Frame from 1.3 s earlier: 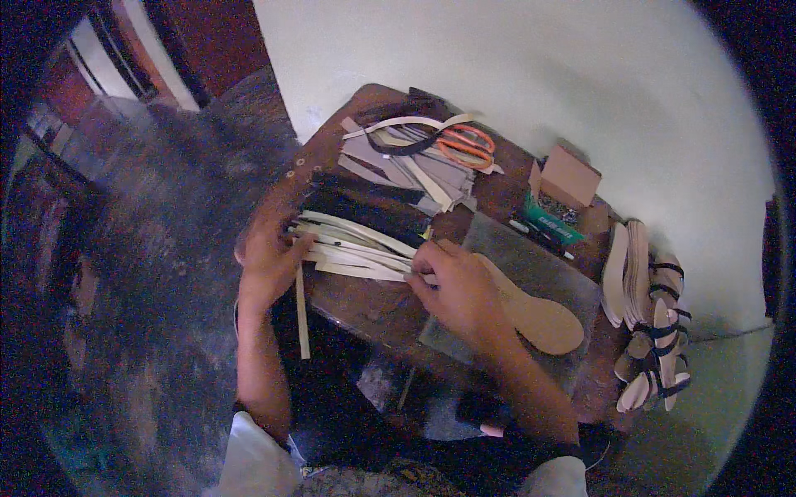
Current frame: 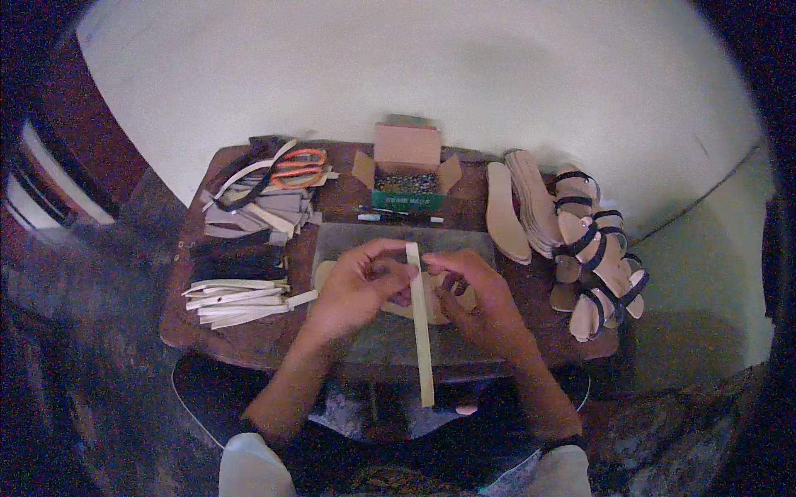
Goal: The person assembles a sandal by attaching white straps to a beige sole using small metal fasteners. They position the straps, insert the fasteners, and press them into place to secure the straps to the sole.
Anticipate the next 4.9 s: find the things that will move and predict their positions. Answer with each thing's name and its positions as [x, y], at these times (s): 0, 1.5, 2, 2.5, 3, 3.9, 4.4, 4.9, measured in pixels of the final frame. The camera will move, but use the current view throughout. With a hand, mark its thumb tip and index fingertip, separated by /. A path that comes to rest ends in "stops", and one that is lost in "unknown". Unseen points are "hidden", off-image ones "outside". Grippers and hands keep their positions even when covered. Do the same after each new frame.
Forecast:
white strap: [420, 323] [471, 211] [458, 211] [444, 215] [419, 225] [381, 220] [382, 225] [386, 226]
beige sandal sole: [396, 293] [390, 299] [389, 300] [389, 305] [377, 326] [367, 319] stops
left hand: [413, 271]/[412, 253] [427, 302]/[421, 269] [426, 300]/[421, 264] [428, 290]/[422, 274] [412, 300]/[404, 297] [392, 288]/[388, 288] stops
right hand: [437, 296]/[429, 272] [455, 254]/[458, 249] [446, 254]/[448, 247] [437, 269]/[437, 250] [421, 289]/[419, 272] [413, 187]/[415, 182] [415, 185]/[421, 179] [410, 171]/[422, 163]

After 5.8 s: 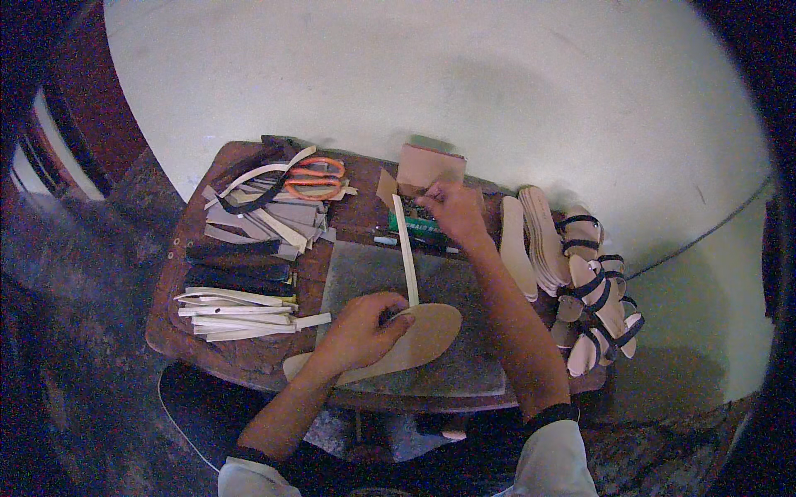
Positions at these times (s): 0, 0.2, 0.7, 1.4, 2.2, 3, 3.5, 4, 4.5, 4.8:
white strap: [407, 251] [409, 252] [413, 252] [445, 241] [444, 243] [436, 244] [442, 242] [441, 242] [440, 241] [448, 240]
beige sandal sole: [379, 348] [381, 348] [380, 349] [402, 335] stops
small metal fastener: [417, 200] [421, 205] hidden hidden hidden [457, 300] [451, 312] [449, 313] stops
left hand: [410, 320]/[404, 313] [413, 320]/[406, 314] [413, 323]/[408, 313] [437, 313]/[431, 305] [442, 317]/[433, 312] [442, 312]/[434, 304] stops
right hand: [421, 200]/[430, 200] [422, 204]/[432, 205] [455, 214]/[459, 213] [467, 317]/[470, 309] [457, 298]/[458, 291] [459, 307]/[459, 298] [456, 323]/[457, 313] [457, 320]/[457, 310] [455, 315]/[453, 299] [452, 316]/[450, 297]

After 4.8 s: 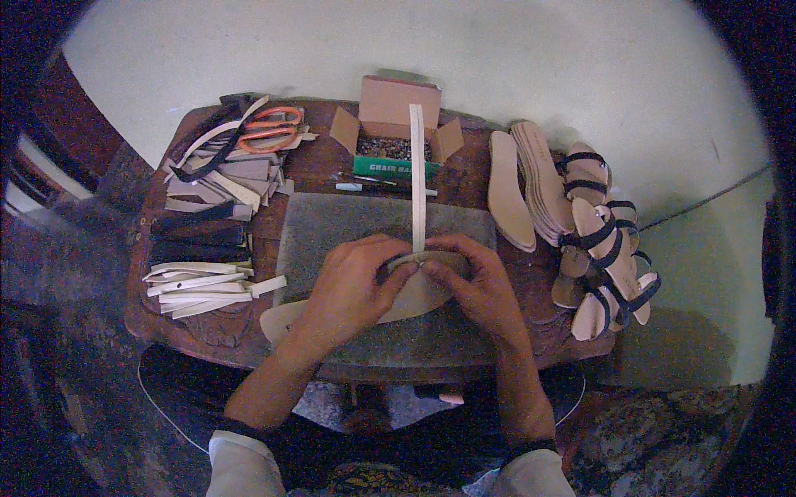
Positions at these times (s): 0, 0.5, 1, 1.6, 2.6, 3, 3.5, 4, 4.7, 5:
white strap: [418, 180] [423, 181] [425, 212] [391, 276] [376, 198] [368, 209] [395, 201] [389, 200] [398, 213] [413, 219]
left hand: [413, 268]/[408, 253] [405, 264]/[409, 232] [410, 272]/[406, 252] [408, 269]/[411, 255] [400, 261]/[398, 249] [403, 271]/[401, 251] [401, 266]/[397, 260] [402, 264]/[396, 257] [402, 265]/[396, 260] [404, 267]/[402, 258]
right hand: [427, 271]/[427, 248] [424, 270]/[426, 248] [423, 272]/[426, 253] [422, 269]/[425, 256] [413, 279]/[418, 258] stops

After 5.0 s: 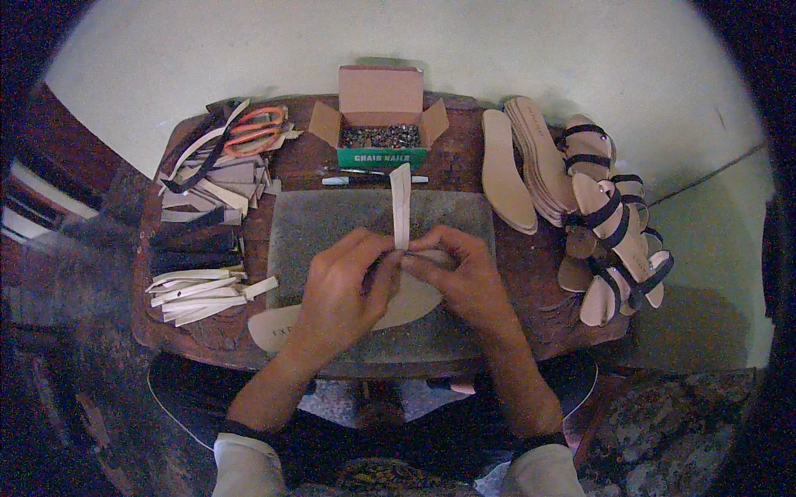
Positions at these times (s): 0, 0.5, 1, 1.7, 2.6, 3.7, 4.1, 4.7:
white strap: [400, 209] [390, 188] [391, 182] [388, 185] [382, 238] [343, 207] [332, 197] [334, 201]
beige sandal sole: [356, 306] [355, 307] [357, 309] [354, 308] [346, 312] [332, 305] [325, 300] [325, 300]
small metal fastener: hidden hidden hidden hidden hidden [406, 251] [388, 145] hidden
left hand: [393, 260]/[391, 250] [392, 253]/[389, 245] [392, 250]/[389, 242] [392, 250]/[386, 245] [387, 274]/[397, 251] [368, 250]/[365, 245] stops
right hand: [406, 266]/[409, 253] [403, 268]/[406, 250] [403, 270]/[406, 256] [402, 265]/[409, 252] [416, 273]/[420, 256] [412, 261]/[417, 249] [397, 153]/[399, 145] [398, 134]/[395, 131]

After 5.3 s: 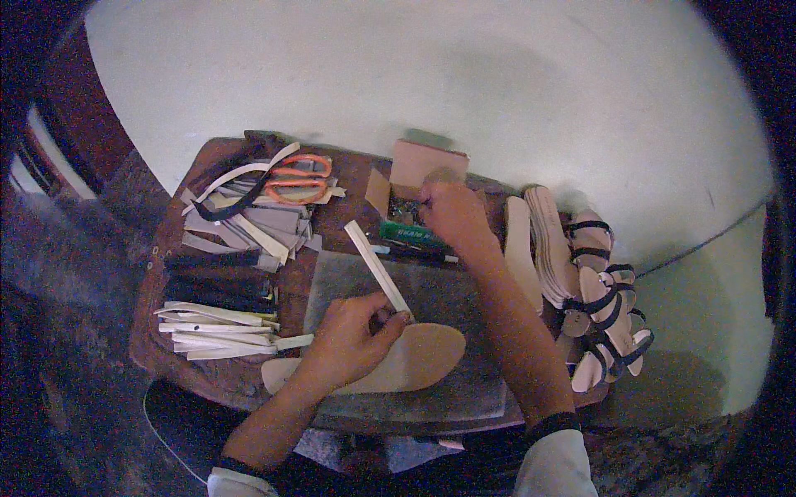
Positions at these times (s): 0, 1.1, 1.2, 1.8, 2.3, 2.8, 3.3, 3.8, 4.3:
white strap: [378, 270] [394, 265] [397, 265] [404, 261] [410, 262] [411, 262] [419, 263] [413, 260] [406, 256]
left hand: [407, 318]/[400, 313] [407, 320]/[410, 311] [407, 323]/[410, 313] [405, 337]/[409, 320] [411, 342]/[414, 324] [411, 340]/[415, 323] [411, 342]/[416, 323] [412, 328]/[412, 317] [411, 325]/[408, 319]
right hand: [428, 207]/[431, 200] [438, 351]/[445, 332] [439, 349]/[445, 330] [435, 348]/[436, 333] [430, 351]/[432, 338] [431, 349]/[433, 337] [431, 348]/[434, 338] [429, 342]/[436, 325] [428, 342]/[434, 327]

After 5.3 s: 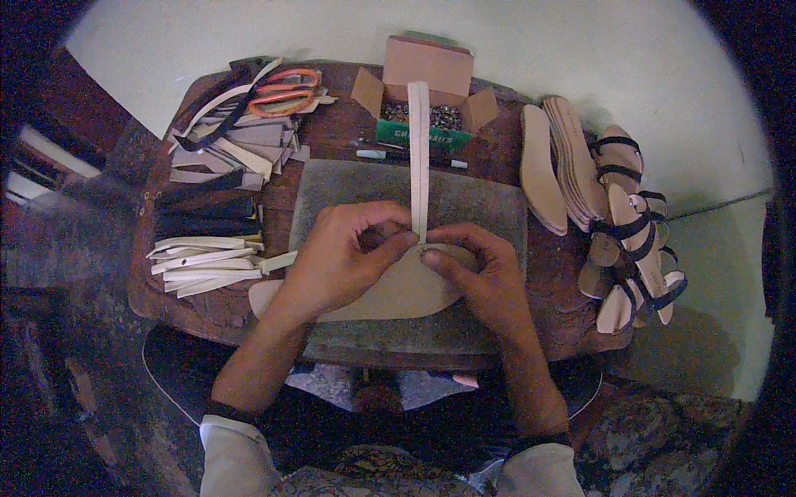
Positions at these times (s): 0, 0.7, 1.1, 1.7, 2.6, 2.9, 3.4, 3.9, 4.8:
white strap: [419, 162] [406, 158] [409, 157] [414, 158] [421, 162] [408, 156] [375, 170] [369, 171] [349, 329]
left hand: [410, 238]/[409, 229] [409, 238]/[407, 234] [410, 234]/[408, 227] [410, 237]/[406, 235] [409, 244]/[409, 238] [414, 245]/[416, 233] [411, 255]/[415, 236] [410, 254]/[416, 238] [415, 275]/[413, 246]
right hand: [430, 260]/[431, 240] [429, 259]/[431, 242] [428, 261]/[428, 251] [431, 256]/[434, 243] [429, 254]/[436, 247] [430, 253]/[436, 240] [428, 260]/[434, 244] [427, 258]/[435, 245] [430, 268]/[454, 254]

